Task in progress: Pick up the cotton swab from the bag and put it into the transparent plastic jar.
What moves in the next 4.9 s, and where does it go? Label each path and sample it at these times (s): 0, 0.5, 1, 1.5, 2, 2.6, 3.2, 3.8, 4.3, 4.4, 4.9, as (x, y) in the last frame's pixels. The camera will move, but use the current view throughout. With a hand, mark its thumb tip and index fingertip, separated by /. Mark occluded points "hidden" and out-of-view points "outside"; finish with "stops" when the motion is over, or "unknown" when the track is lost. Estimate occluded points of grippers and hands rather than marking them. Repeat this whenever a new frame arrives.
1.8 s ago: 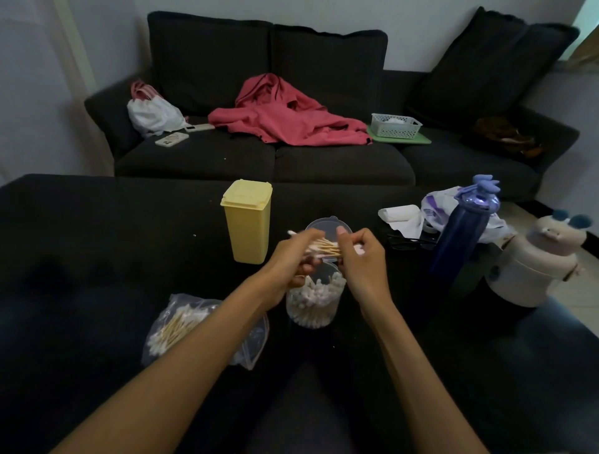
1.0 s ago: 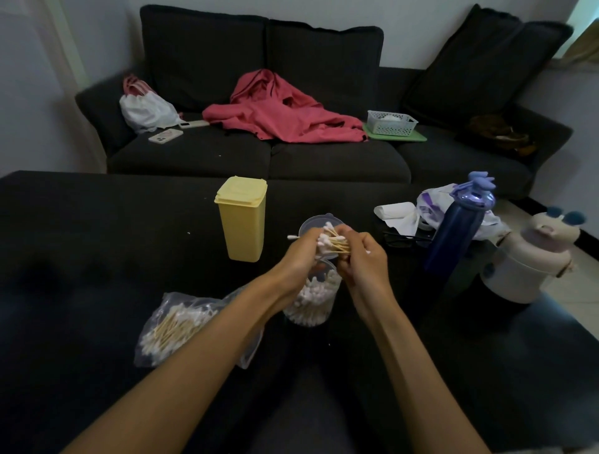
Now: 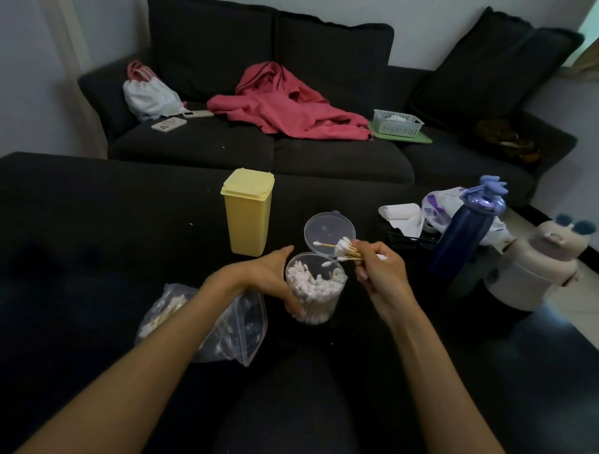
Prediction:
transparent plastic jar with hinged lid: (314, 288) (324, 278) (322, 283) (318, 276) (315, 271) (312, 283) (315, 290) (317, 302) (306, 302) stops
clear zip bag of cotton swabs: (201, 324) (201, 324) (201, 324) (201, 324) (201, 324) (201, 324) (201, 324) (201, 324) (201, 324) (201, 324) (186, 330)
bunch of cotton swabs: (352, 252) (358, 252) (344, 263) (328, 266) (330, 259) hidden hidden hidden hidden hidden hidden
left hand: (303, 311)/(293, 251) (330, 311)/(317, 240) (334, 317)/(317, 244) (332, 308)/(315, 238) (321, 304)/(309, 235) (326, 306)/(312, 243) (318, 321)/(314, 250) (329, 325)/(308, 266) (292, 305)/(288, 238) (259, 287)/(267, 243) (193, 289)/(176, 258)
right hand: (352, 241)/(353, 249) (356, 235)/(362, 246) (343, 247)/(352, 251) (324, 245)/(338, 235) (333, 228)/(338, 235) (341, 268)/(328, 239) (321, 273)/(315, 258) (327, 278)/(316, 268) (321, 255)/(312, 248) (302, 254)/(290, 247) (246, 292)/(251, 297)

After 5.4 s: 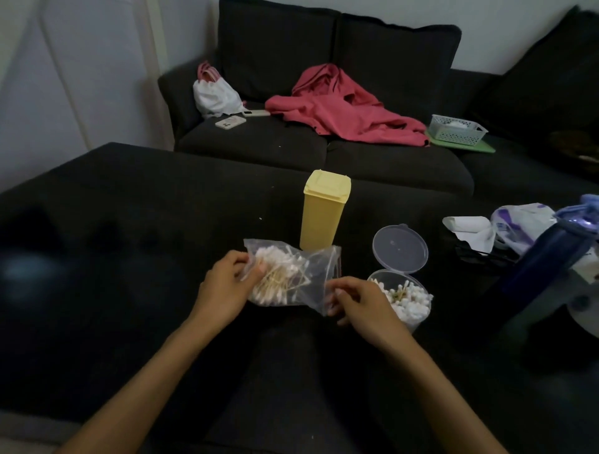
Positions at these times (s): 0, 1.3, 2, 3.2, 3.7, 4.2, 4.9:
clear zip bag of cotton swabs: (290, 276) (303, 303) (291, 297) (279, 305) stops
bunch of cotton swabs: hidden (324, 296) (331, 294) (373, 264) (428, 261) (418, 267) (422, 255)
left hand: (265, 263)/(258, 257) (291, 284)/(298, 276) (276, 282)/(279, 276) (271, 223)/(276, 218) (407, 230)/(380, 258) (407, 238)/(404, 271) (415, 224)/(411, 258)
right hand: (337, 287)/(321, 285) (319, 306)/(312, 306) (327, 295)/(322, 292) (383, 259)/(379, 256) (436, 259)/(432, 258) (427, 265)/(421, 264) (426, 244)/(414, 255)

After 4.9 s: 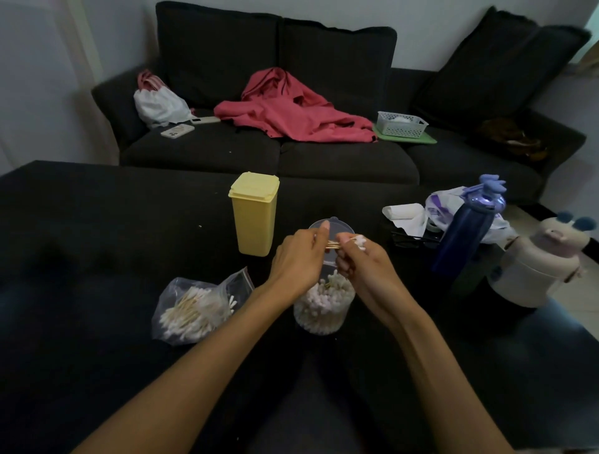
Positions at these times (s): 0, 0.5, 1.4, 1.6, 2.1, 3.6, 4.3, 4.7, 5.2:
transparent plastic jar with hinged lid: (324, 302) (324, 302) (325, 283) (319, 285) (316, 273) (293, 293) stops
clear zip bag of cotton swabs: (199, 310) (199, 310) (199, 310) (199, 310) (199, 310) (213, 322) (226, 326) (236, 326) (225, 321)
bunch of cotton swabs: (337, 244) (342, 257) (337, 268) (333, 275) (328, 263) hidden hidden hidden hidden
left hand: (328, 216)/(330, 249) (330, 244)/(316, 243) (327, 315)/(321, 249) (324, 317)/(315, 250) (315, 306)/(312, 241) (204, 317)/(186, 309) (212, 327)/(220, 317) (226, 333)/(226, 300) (214, 291)/(221, 286)
right hand: (339, 234)/(329, 246) (347, 252)/(344, 253) (338, 266)/(340, 258) (332, 270)/(333, 263) (340, 261)/(333, 231) (242, 315)/(238, 324) (242, 318)/(236, 319) (247, 311)/(247, 320) (242, 317)/(241, 322)

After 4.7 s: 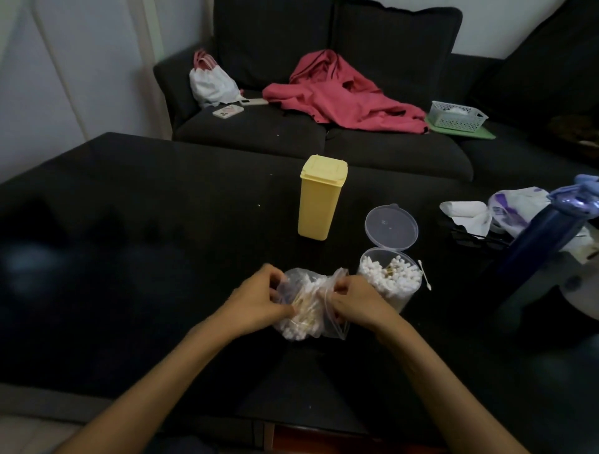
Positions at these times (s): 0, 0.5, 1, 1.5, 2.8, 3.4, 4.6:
clear zip bag of cotton swabs: (309, 303) (299, 297) (305, 309) (303, 297) (305, 302) (296, 302) (286, 296)
bunch of cotton swabs: hidden (319, 286) (320, 294) (328, 284) (332, 282) (359, 259) (415, 247)
left hand: (297, 309)/(295, 278) (285, 268)/(290, 264) (306, 295)/(301, 278) (296, 279)/(299, 266) (325, 276)/(317, 276) (305, 277)/(292, 269) (416, 224)/(408, 240)
right hand: (317, 291)/(317, 299) (313, 296)/(312, 300) (318, 307)/(311, 300) (328, 292)/(324, 286) (329, 291)/(319, 278) (367, 259)/(361, 248) (430, 220)/(411, 235)

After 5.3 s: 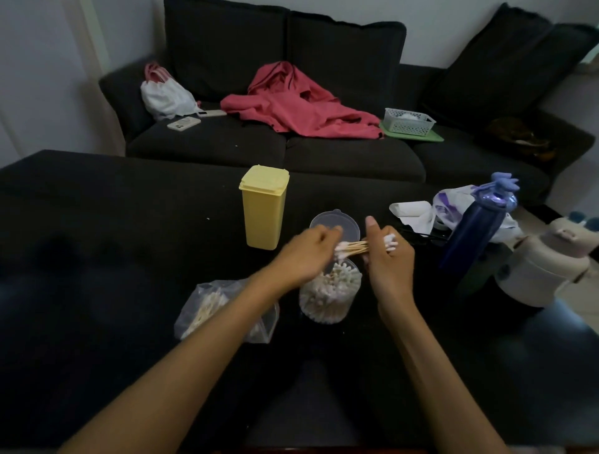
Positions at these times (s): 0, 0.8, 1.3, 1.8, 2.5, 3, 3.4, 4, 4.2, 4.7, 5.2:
transparent plastic jar with hinged lid: (329, 291) (338, 277) (319, 272) (307, 277) (326, 280) stops
clear zip bag of cotton swabs: (221, 311) (221, 311) (221, 311) (221, 311) (221, 311) (232, 314) (225, 321) (241, 295) (247, 304) (249, 311) (247, 319)
bunch of cotton swabs: (361, 247) (351, 252) (331, 252) hidden hidden hidden hidden hidden hidden hidden hidden
left hand: (339, 225)/(340, 244) (357, 315)/(329, 247) (334, 284)/(313, 243) (328, 295)/(306, 249) (333, 302)/(323, 256) (230, 279)/(210, 263) (225, 313)/(207, 313) (229, 302)/(230, 291) (238, 310)/(241, 295) (238, 306)/(248, 305) (255, 307)/(253, 299)
right hand: (372, 218)/(368, 241) (349, 222)/(357, 241) (308, 238)/(320, 246) (311, 262)/(308, 235) (322, 273)/(319, 254) (270, 296)/(263, 292) (245, 320)/(247, 330) (258, 301)/(257, 288) (257, 308)/(253, 301) (258, 306)/(256, 306) (254, 312)/(254, 306)

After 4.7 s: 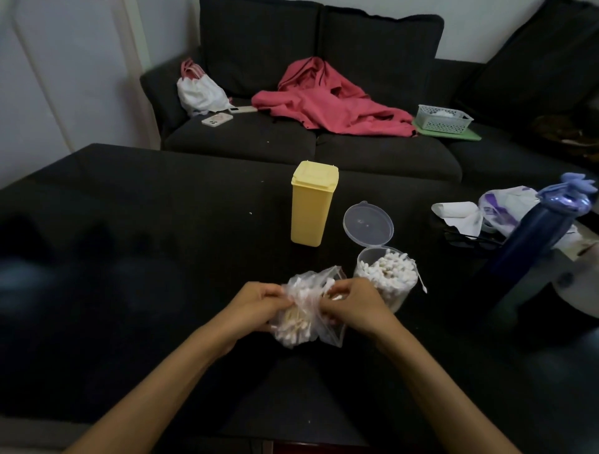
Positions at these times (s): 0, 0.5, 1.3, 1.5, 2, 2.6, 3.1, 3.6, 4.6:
clear zip bag of cotton swabs: (309, 307) (307, 314) (304, 303) (304, 302) (297, 303) (311, 293) stops
bunch of cotton swabs: (325, 292) (324, 301) (328, 299) (331, 297) (338, 280) (382, 235) (400, 247) (395, 245) (413, 244)
left hand: (294, 301)/(303, 301) (313, 303)/(307, 295) (297, 300)/(296, 287) (298, 294)/(300, 282) (290, 293)/(276, 284) (335, 210)/(348, 253) (401, 203)/(391, 252) (386, 233)/(389, 241) (405, 220)/(409, 238)
right hand: (313, 303)/(313, 302) (311, 308)/(310, 302) (323, 312)/(322, 308) (329, 304)/(329, 299) (343, 278)/(337, 275) (386, 236)/(380, 230) (400, 248)/(394, 241) (403, 230)/(392, 236) (434, 219)/(419, 231)

